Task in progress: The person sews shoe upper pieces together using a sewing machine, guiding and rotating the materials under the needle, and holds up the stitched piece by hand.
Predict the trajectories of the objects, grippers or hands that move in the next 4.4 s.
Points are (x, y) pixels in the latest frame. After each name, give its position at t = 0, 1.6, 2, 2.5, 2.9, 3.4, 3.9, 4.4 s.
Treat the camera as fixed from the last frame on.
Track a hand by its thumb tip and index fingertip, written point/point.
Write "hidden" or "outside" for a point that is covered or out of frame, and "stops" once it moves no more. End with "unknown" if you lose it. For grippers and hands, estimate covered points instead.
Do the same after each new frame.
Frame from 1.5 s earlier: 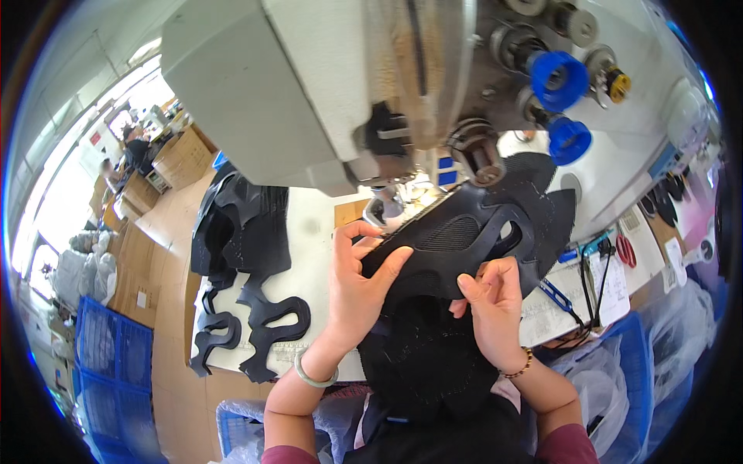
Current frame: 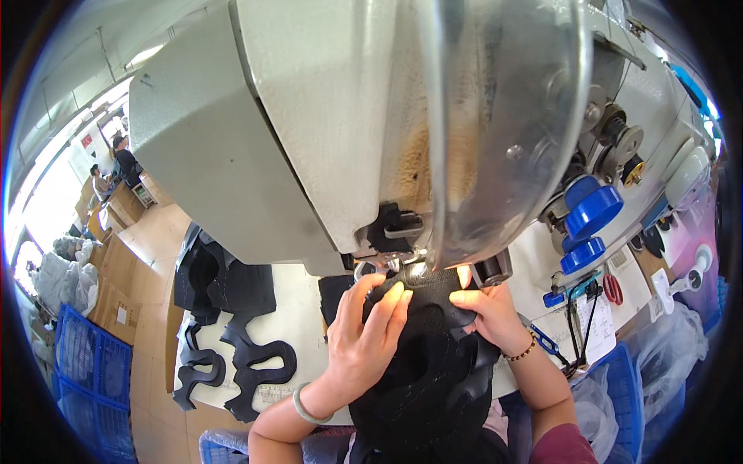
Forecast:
black mesh shoe upper with overlay: (420, 299) (438, 304) (441, 321) (431, 320) (447, 320) (430, 319) (429, 326) (425, 330)
left hand: (404, 300)/(397, 290) (398, 331)/(410, 296) (380, 322)/(416, 296) (480, 353)/(464, 338) (477, 344)/(466, 349) (449, 355)/(428, 360) (385, 323)/(380, 341) (374, 317)/(374, 334)
right hand: (450, 296)/(463, 282) (427, 329)/(430, 316) (487, 310)/(497, 301) (485, 320)/(496, 309) (484, 317)/(480, 280) (486, 322)/(468, 301) (486, 333)/(472, 309) (475, 337)/(469, 316)

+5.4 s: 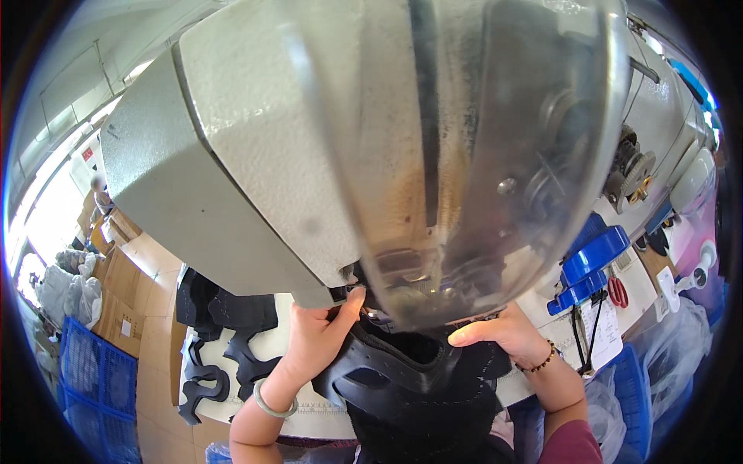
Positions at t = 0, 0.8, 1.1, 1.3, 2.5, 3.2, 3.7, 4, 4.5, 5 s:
black mesh shoe upper with overlay: (409, 354) (417, 331) (416, 322) (417, 315) (411, 316) (399, 337) (410, 334) (411, 329) (419, 330) (396, 333)
left hand: (357, 296)/(350, 309) (393, 357)/(399, 316) (383, 350)/(389, 312) (378, 338)/(383, 309) (372, 332)/(381, 301) (360, 332)/(369, 310) (365, 344)/(381, 316) (367, 335)/(383, 319) (383, 335)/(385, 311) (354, 333)/(379, 315)
right hand: (454, 343)/(444, 302) (407, 339)/(405, 324) (397, 331)/(393, 321) (395, 322)/(392, 316) (408, 336)/(404, 353) (429, 317)/(426, 323) (370, 386)/(370, 385) (384, 371)/(377, 378) (401, 352)/(396, 357) (377, 359)/(373, 367)

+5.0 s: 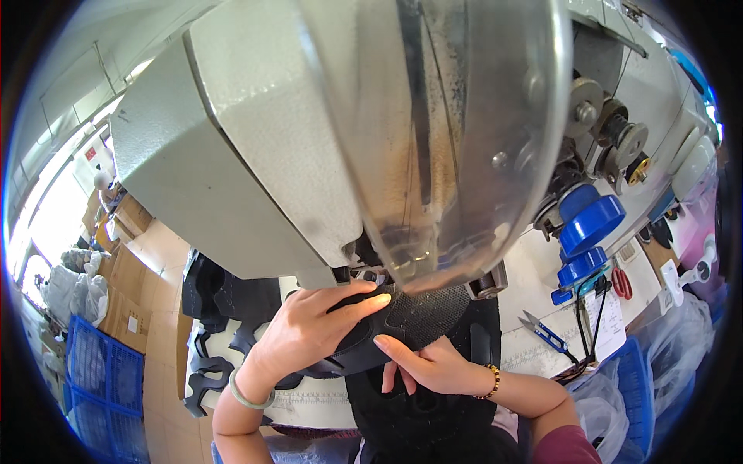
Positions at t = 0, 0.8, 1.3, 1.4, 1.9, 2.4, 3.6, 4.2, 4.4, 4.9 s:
black mesh shoe upper with overlay: (401, 319) (396, 331) (399, 337) (401, 337) (426, 313) (421, 308) (426, 306) (425, 299) (421, 298) (420, 305)
left hand: (358, 319)/(383, 300) (369, 315)/(387, 291) (380, 316)/(390, 287) (380, 313)/(389, 285) (400, 318)/(391, 292) (370, 328)/(395, 295) (392, 334)/(408, 330) (383, 315)/(404, 305) (369, 317)/(391, 299) (387, 314)/(389, 296)
right hand: (381, 345)/(377, 354) (379, 361)/(371, 367) (406, 344)/(387, 341) (409, 340)/(392, 334) (435, 306)/(418, 301) (459, 291)/(473, 315) (464, 297)/(464, 288) (461, 279)/(466, 277) (452, 287)/(463, 286) (451, 289)/(458, 301)

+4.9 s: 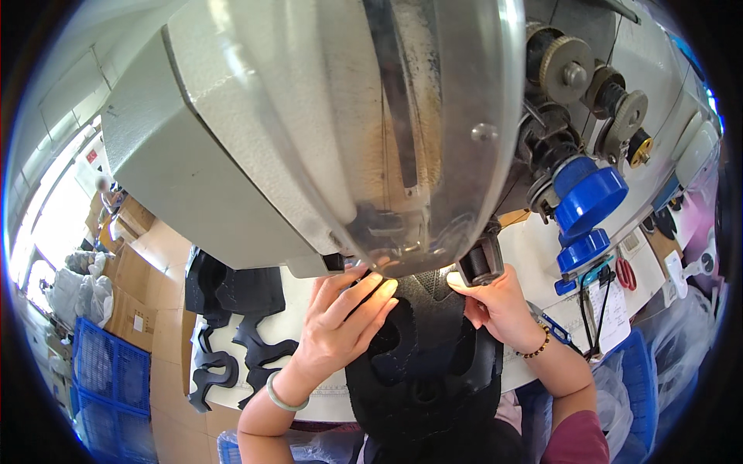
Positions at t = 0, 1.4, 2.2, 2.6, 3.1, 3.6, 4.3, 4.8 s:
black mesh shoe upper with overlay: (420, 296) (399, 289) (418, 283) (430, 273) (458, 275) (484, 289) (462, 263) (474, 250)
left hand: (387, 305)/(388, 287) (404, 312)/(410, 297) (400, 298)/(399, 289) (400, 293)/(402, 282) (393, 291)/(403, 280) (385, 280)/(382, 270) (343, 270)/(342, 267) (402, 177)/(396, 155)
right hand: (451, 279)/(459, 291) (484, 256)/(464, 258) (476, 236)/(462, 236) (471, 258)/(454, 256) (475, 275)/(460, 264) (458, 295)/(442, 285) (435, 293)/(419, 282) (448, 264)/(421, 281)

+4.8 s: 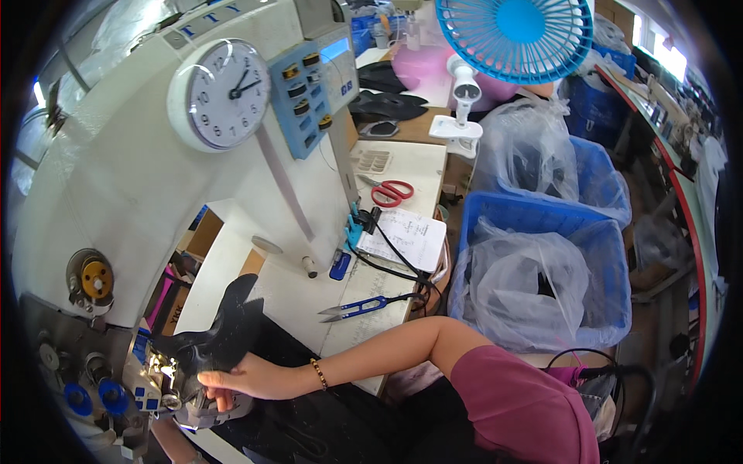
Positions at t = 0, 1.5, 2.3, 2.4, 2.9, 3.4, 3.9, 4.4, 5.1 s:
black mesh shoe upper with overlay: (215, 342) (304, 444) (258, 433) (265, 424) (259, 412) (257, 406) (261, 410) (253, 418) (252, 414)
left hand: (129, 352)/(120, 337) (291, 448)/(250, 461) outside/(221, 434) (270, 462)/(221, 425) (232, 430)/(219, 412) (230, 425)/(211, 405) (228, 425)/(209, 405) (251, 441)/(242, 425) (224, 432)/(219, 416)
right hand: (202, 373)/(210, 393) (290, 431)/(263, 412) (220, 398)/(236, 400) (222, 390)/(240, 392) (228, 366)/(224, 370) (227, 361)/(213, 348) (239, 348)/(226, 342) (236, 379)/(216, 386) (218, 359)/(202, 363)

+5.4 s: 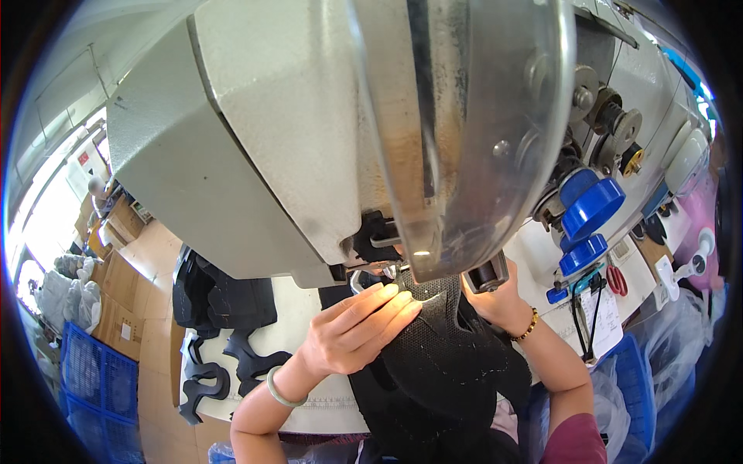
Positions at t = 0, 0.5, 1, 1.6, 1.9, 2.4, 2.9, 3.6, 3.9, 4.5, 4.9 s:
black mesh shoe upper with overlay: (443, 339) (420, 330) (426, 326) (429, 321) (406, 301) (409, 290) (412, 288) (431, 293) (406, 304) (409, 301) (414, 304)
left hand: (386, 332)/(411, 307) (363, 320)/(390, 299) (406, 333)/(405, 301) (398, 343)/(391, 307) (391, 333)/(388, 297) (370, 302)/(380, 285) (368, 296)/(372, 276) (371, 301)/(372, 278) (390, 338)/(391, 305) (394, 328)/(395, 288) (391, 324)/(405, 300)
right hand: (456, 271)/(441, 260) (450, 266)/(454, 258) (460, 277)/(454, 258) (461, 288)/(457, 270) (471, 287)/(443, 271) (459, 309)/(441, 299) (455, 306)/(445, 294) (403, 356)/(407, 308) (429, 330)/(425, 295) (457, 306)/(427, 280) (471, 298)/(435, 278)

